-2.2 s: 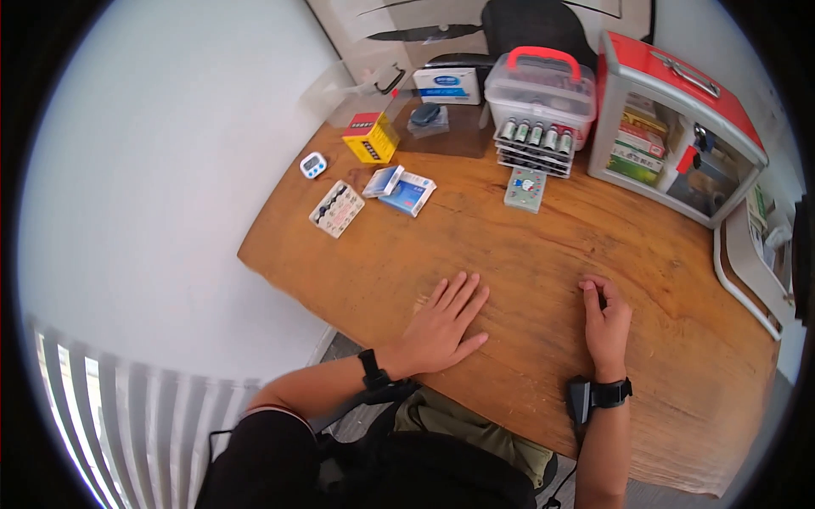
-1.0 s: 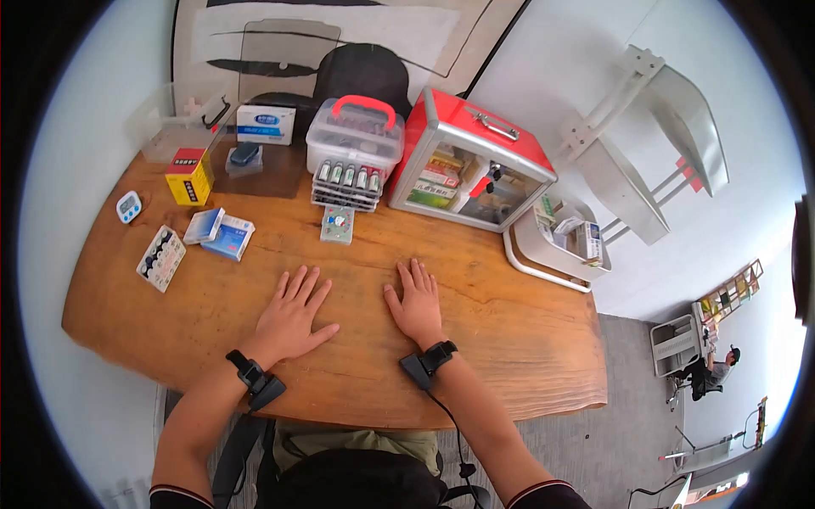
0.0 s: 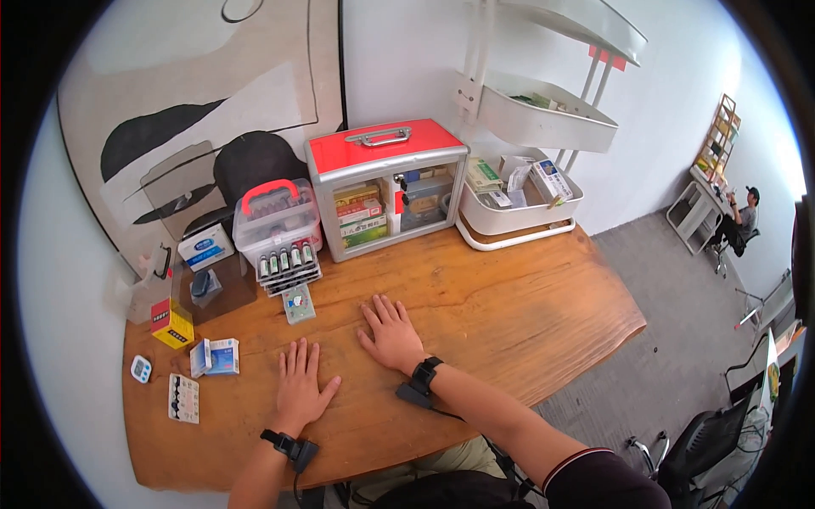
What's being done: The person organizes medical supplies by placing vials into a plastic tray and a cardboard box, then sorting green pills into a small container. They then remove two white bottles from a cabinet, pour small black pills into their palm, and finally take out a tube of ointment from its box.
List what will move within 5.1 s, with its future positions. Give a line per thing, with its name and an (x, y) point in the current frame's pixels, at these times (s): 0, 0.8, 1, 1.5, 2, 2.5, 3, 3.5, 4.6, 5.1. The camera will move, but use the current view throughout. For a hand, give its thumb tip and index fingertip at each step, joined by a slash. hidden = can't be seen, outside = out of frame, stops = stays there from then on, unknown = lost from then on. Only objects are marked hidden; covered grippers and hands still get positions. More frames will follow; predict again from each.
open cardboard box of vials: (183, 398) (183, 398) (183, 398) (183, 398) (183, 398) (183, 398) (183, 398) (189, 399) (315, 345) (314, 342)
left hand: (336, 380)/(313, 345) (337, 376)/(317, 337) (338, 373)/(318, 334) (337, 380)/(315, 344) (334, 375)/(311, 342) (331, 376)/(308, 344) (243, 373)/(223, 354) (197, 404)/(184, 404) (316, 355)/(296, 324) (296, 348)/(293, 322)
right hand: (361, 332)/(367, 304) (388, 316)/(387, 318) (385, 318)/(388, 323) (383, 321)/(385, 326) (376, 326)/(383, 329) (379, 321)/(387, 328) (381, 318)/(389, 326) (382, 318)/(389, 325) (326, 335)/(328, 325) (332, 332)/(329, 327)

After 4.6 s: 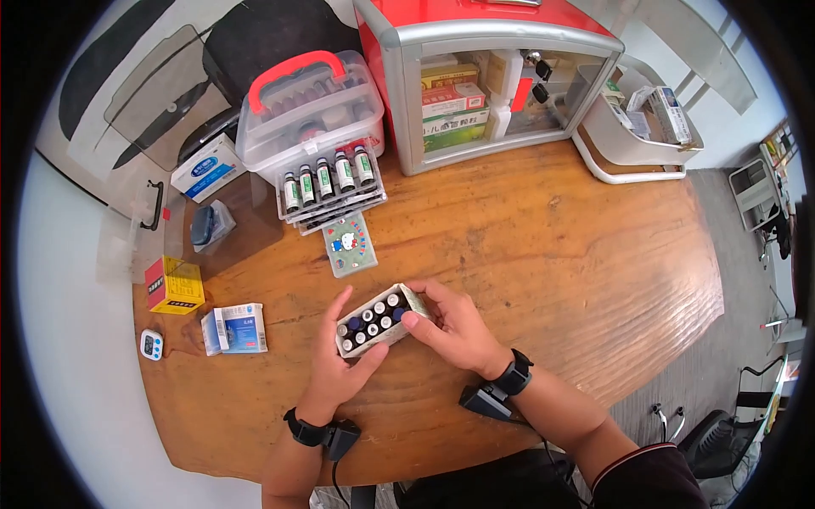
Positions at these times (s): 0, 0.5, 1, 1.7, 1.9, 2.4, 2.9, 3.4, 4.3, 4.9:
left hand: (385, 346)/(348, 290) (357, 355)/(343, 290) (384, 340)/(361, 298) (384, 342)/(359, 303) (383, 343)/(360, 306) (354, 334)/(344, 305) (362, 335)/(347, 306) (362, 333)/(349, 306) (351, 328)/(352, 307) (351, 326)/(350, 307)
right hand: (403, 318)/(402, 291) (414, 313)/(404, 295) (416, 325)/(398, 277) (408, 321)/(398, 285) (408, 319)/(400, 289) (384, 338)/(395, 300) (391, 339)/(399, 298) (395, 337)/(401, 297) (390, 339)/(400, 297) (392, 344)/(401, 301)

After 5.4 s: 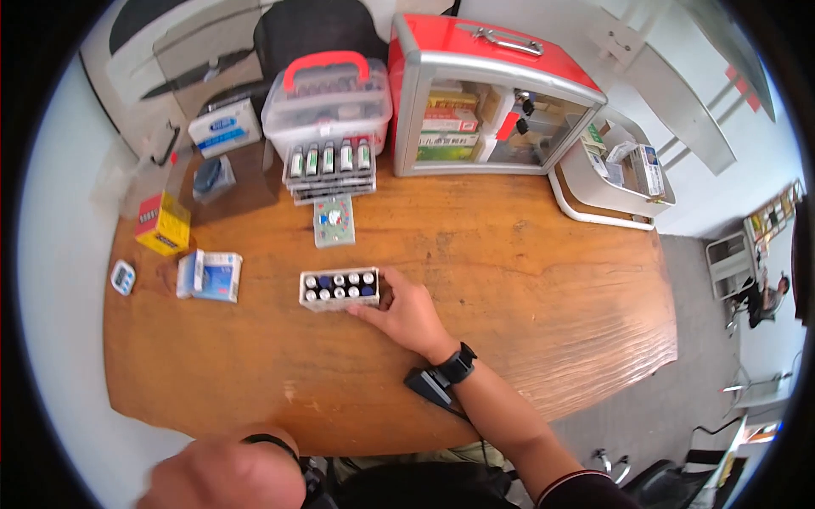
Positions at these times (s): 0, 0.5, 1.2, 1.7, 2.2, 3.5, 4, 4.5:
open cardboard box of vials: (340, 289) (340, 288) (343, 289) (344, 289) (342, 289) (291, 286) (177, 276) (184, 248)
stack of blue and white medicine boxes: (209, 276) (209, 276) (209, 276) (219, 274) (226, 268) (225, 232) stops

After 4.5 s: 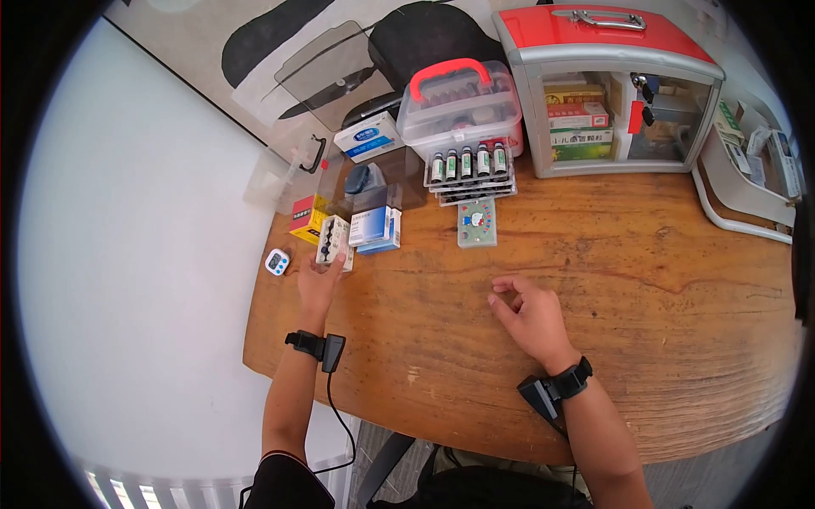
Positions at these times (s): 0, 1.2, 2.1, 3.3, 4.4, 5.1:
left hand: (342, 259)/(328, 253) (497, 266)/(489, 302) (502, 276)/(494, 311) (509, 281)/(497, 312) (517, 285)/(506, 312) (520, 286)/(507, 314)
right hand: (493, 301)/(500, 286) (511, 288)/(506, 274) (508, 294)/(504, 282) (689, 79)/(710, 79) (646, 74)/(640, 100) (656, 89)/(649, 110)

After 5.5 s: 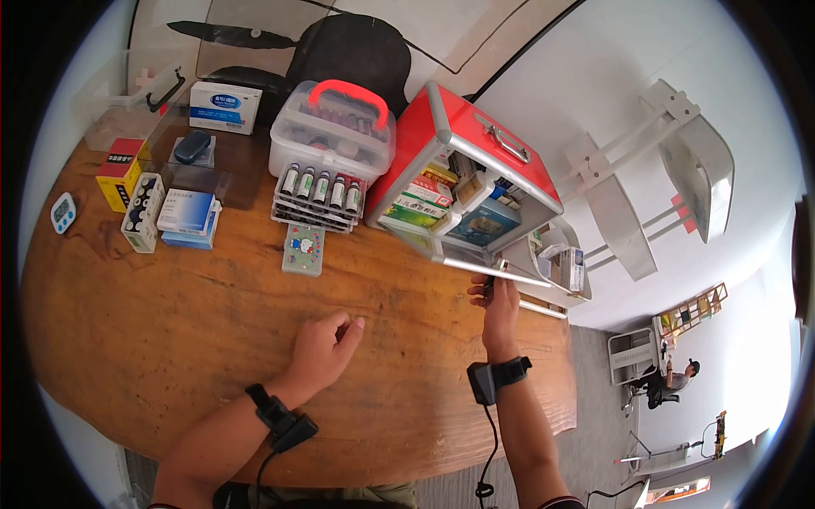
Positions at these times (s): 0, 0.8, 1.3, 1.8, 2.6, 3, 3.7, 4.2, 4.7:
metal-framed clear cabinet door: (461, 255) (439, 281) stops
white bottle with gold label: (472, 187) (472, 187) (472, 187) (472, 187) (472, 187) (472, 187) (417, 250) (349, 299) (348, 295)
left hand: (361, 322)/(346, 340) (365, 326)/(348, 340) (366, 327)/(351, 339) (378, 339)/(363, 327) (370, 329)/(360, 328) (369, 329)/(359, 330) (356, 311)/(351, 302) (370, 316)/(351, 306) (369, 314)/(349, 302)
right hand: (501, 271)/(484, 271) (444, 333)/(461, 321) (429, 342)/(446, 332) (414, 342)/(438, 326) (472, 280)/(474, 283) (473, 186)/(495, 195) (428, 245)/(427, 256) (426, 240)/(432, 227) (447, 221)/(463, 199)

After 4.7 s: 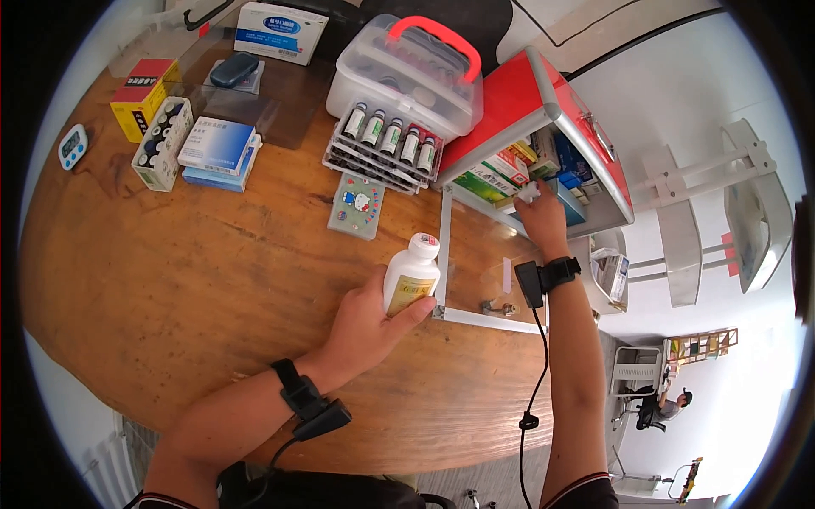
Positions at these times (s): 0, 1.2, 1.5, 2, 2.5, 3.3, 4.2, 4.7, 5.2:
white bottle with gold label: (411, 276) (390, 272) (403, 279) (463, 259) outside (498, 287) (397, 325) (381, 318) (367, 306)
white bottle with gold label: (517, 199) (435, 376) (416, 400) (416, 406) (414, 409) (437, 403) (419, 365) (417, 359) (415, 352)
left hand: (432, 302)/(406, 280) (388, 272)/(392, 291) (408, 282)/(398, 301) (551, 352)/(517, 213) outside/(617, 504) (508, 281)/(498, 284) (410, 356)/(396, 310) (405, 359)/(391, 315) (399, 345)/(383, 305)
right hand: (517, 201)/(536, 181) (456, 373)/(450, 347) (422, 393)/(402, 373) (418, 395)/(400, 379) (414, 395)/(397, 378) (452, 371)/(427, 362) (472, 329)/(428, 318) (469, 321)/(416, 306) (403, 354)/(386, 312)

